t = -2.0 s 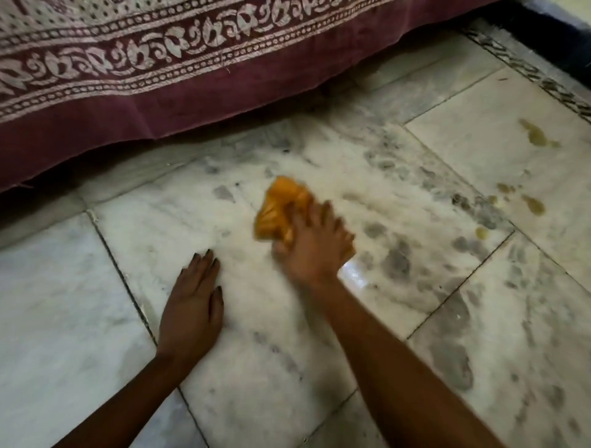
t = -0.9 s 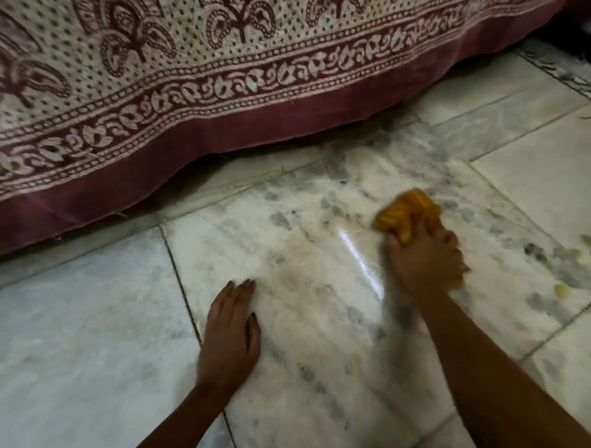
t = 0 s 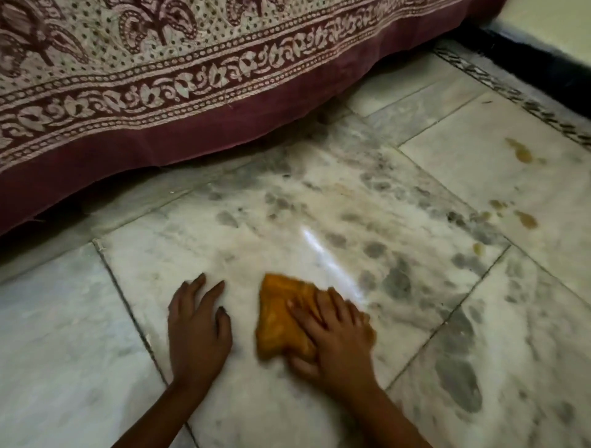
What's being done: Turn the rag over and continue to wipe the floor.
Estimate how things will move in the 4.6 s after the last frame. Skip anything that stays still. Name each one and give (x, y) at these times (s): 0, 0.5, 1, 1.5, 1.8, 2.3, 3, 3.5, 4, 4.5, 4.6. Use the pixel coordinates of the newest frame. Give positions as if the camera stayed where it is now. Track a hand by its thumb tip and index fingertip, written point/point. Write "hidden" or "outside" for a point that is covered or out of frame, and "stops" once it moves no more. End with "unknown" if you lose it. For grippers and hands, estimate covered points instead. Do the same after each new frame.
orange cloth rag: (295, 317) (396, 226) (476, 211) (474, 238) (349, 186) (391, 164) (389, 161) (476, 239) (403, 306) (298, 227) (271, 277)
left hand: (220, 307)/(221, 284) (334, 254)/(335, 237) (328, 243)/(329, 227) (331, 235)/(320, 212) (322, 231)/(312, 209) (314, 228)/(308, 201) (302, 229)/(294, 201) (307, 230)/(304, 212) (306, 243)/(302, 224) (252, 278)/(248, 252) (241, 279)/(230, 249)
right hand: (286, 344)/(293, 299) (380, 251)/(397, 228) (452, 214)/(472, 204) (456, 250)/(472, 233) (338, 207)/(348, 186) (378, 173)/(391, 165) (375, 173)/(392, 160) (465, 255)/(478, 240) (410, 343)/(405, 309) (295, 267)/(302, 235) (277, 326)/(273, 288)

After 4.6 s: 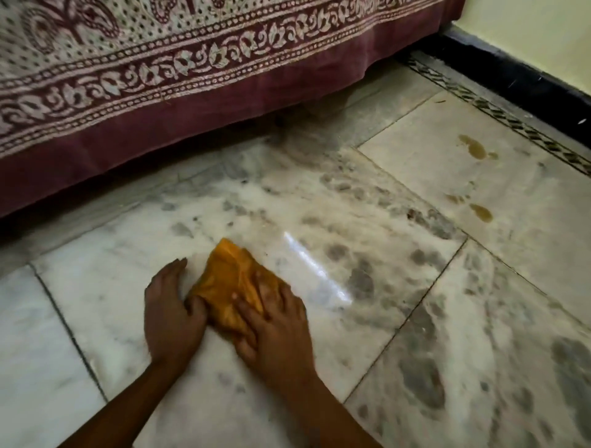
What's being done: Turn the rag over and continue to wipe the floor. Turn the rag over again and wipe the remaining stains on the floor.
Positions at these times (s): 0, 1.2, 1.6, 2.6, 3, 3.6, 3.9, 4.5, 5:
orange cloth rag: (231, 288) (282, 212) (387, 270) (264, 324) (270, 352) (342, 224) (385, 150) hidden hidden
left hand: (196, 292)/(186, 261) (167, 317)/(161, 291) (205, 328)/(209, 305) (235, 294)/(238, 261) (262, 306)/(263, 292) (386, 181)/(376, 151) (339, 185)/(363, 175) unknown
right hand: (237, 339)/(234, 299) (270, 246)/(284, 216) (385, 307)/(391, 273) (264, 371)/(255, 327) (290, 342)/(293, 288) (381, 184)/(389, 162) (429, 83)/(439, 61) unknown

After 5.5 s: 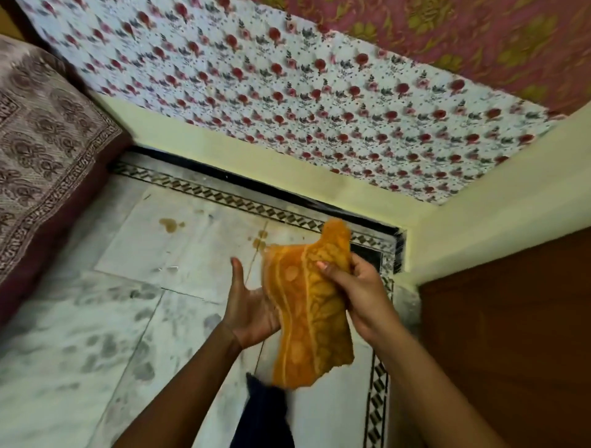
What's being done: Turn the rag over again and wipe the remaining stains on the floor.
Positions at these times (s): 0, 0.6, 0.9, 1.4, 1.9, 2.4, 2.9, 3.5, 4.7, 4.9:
orange cloth rag: (309, 309) (342, 252) (318, 262) (291, 276) (294, 324) (312, 316) (305, 306) (292, 301) (262, 285) (227, 289)
left hand: (245, 256)/(302, 270) (339, 251)/(339, 240) (307, 263)/(303, 252) (269, 284)/(266, 276) (267, 309)/(264, 302) (264, 308)/(261, 300) (252, 314)/(247, 306) (235, 320)/(229, 313) (232, 323)/(222, 314) (230, 323)/(220, 315)
right hand: (316, 261)/(322, 248) (354, 256)/(353, 240) (322, 258)/(325, 250) (291, 281)/(288, 271) (305, 334)/(297, 322) (318, 317)/(315, 312) (309, 312)/(307, 301) (297, 308)/(294, 300) (266, 291)/(264, 283) (231, 298)/(229, 287)

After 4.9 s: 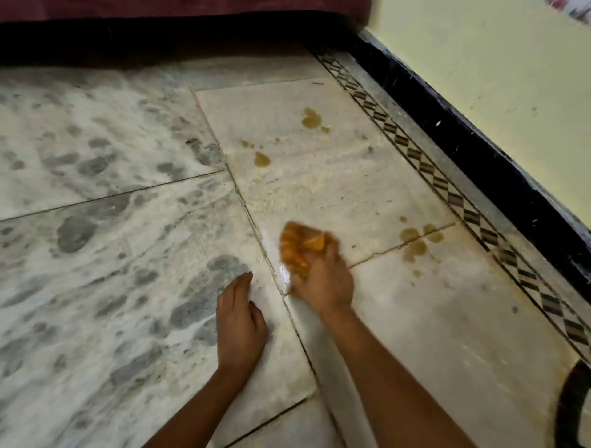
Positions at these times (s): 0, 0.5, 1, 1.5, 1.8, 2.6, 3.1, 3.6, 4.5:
orange cloth rag: (303, 248) (327, 230) (347, 228) (385, 251) (325, 311) (419, 330) (450, 290) (453, 270) (457, 253)
left hand: (249, 305)/(250, 275) (251, 303)/(245, 284) (249, 296)/(247, 276) (268, 297)/(267, 281) (279, 297)/(276, 286) (388, 283)/(390, 257) (360, 334)/(365, 305) (368, 310)/(370, 284) (372, 276)/(361, 264)
right hand: (295, 267)/(307, 248) (321, 243)/(336, 234) (338, 238)/(348, 234) (372, 259)/(387, 253) (323, 332)/(320, 304) (386, 375)/(411, 316) (441, 306)/(451, 292) (442, 283)/(454, 273) (451, 262)/(462, 253)

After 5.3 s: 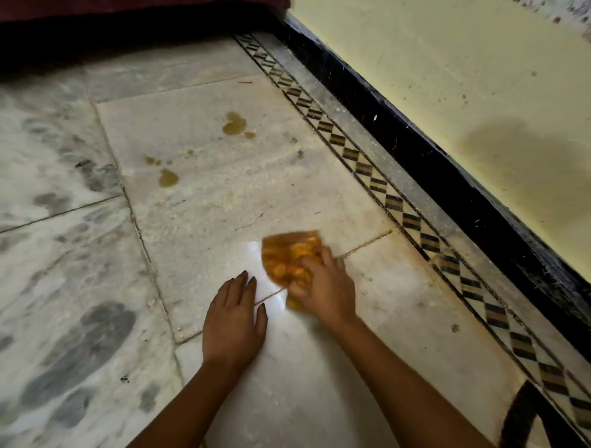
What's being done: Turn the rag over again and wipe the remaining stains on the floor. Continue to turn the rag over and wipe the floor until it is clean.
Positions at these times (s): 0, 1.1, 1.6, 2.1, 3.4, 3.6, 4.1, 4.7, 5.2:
orange cloth rag: (291, 260) (321, 222) (356, 217) (388, 236) (367, 252) (299, 301) (289, 235) (260, 225) (280, 102)
left hand: (260, 305)/(249, 289) (266, 309)/(264, 292) (272, 303)/(269, 285) (265, 308)/(261, 291) (249, 323)/(239, 311) (239, 324)/(227, 309) (159, 299)/(163, 269) (258, 229)/(251, 196) (263, 35)/outside
right hand: (290, 280)/(297, 258) (319, 240)/(327, 221) (347, 232)/(357, 220) (374, 250)/(386, 235) (357, 269)/(368, 249) (304, 334)/(300, 306) (282, 255)/(289, 231) (260, 283)/(252, 149) (286, 37)/outside

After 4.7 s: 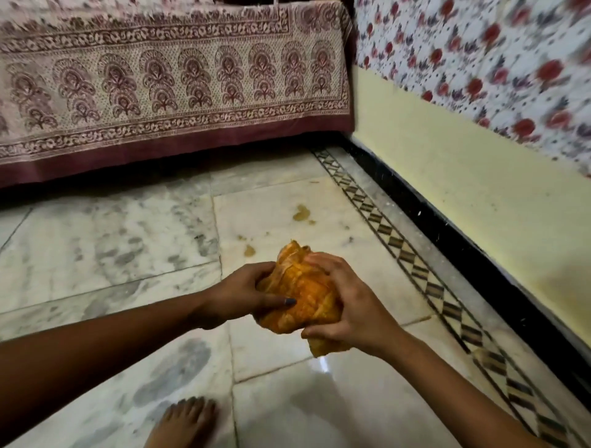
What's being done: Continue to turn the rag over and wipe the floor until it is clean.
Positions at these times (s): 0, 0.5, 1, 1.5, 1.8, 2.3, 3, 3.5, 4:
orange cloth rag: (300, 296) (320, 225) (266, 172) (242, 172) (212, 182) (240, 230) (246, 240) (264, 314) (287, 315)
left hand: (299, 298)/(298, 277) (313, 195)/(326, 173) (257, 173)/(269, 127) (251, 165)/(262, 144) (210, 142)/(228, 135) (230, 225)/(221, 200) (232, 247)/(240, 229) (219, 272)/(220, 266) (227, 273)/(229, 263)
right hand: (296, 332)/(299, 254) (326, 192)/(334, 171) (302, 90)/(304, 66) (210, 185)/(219, 172) (213, 191)/(224, 180) (239, 241)/(264, 216) (247, 255)/(254, 245) (253, 329)/(262, 307) (271, 332)/(278, 296)

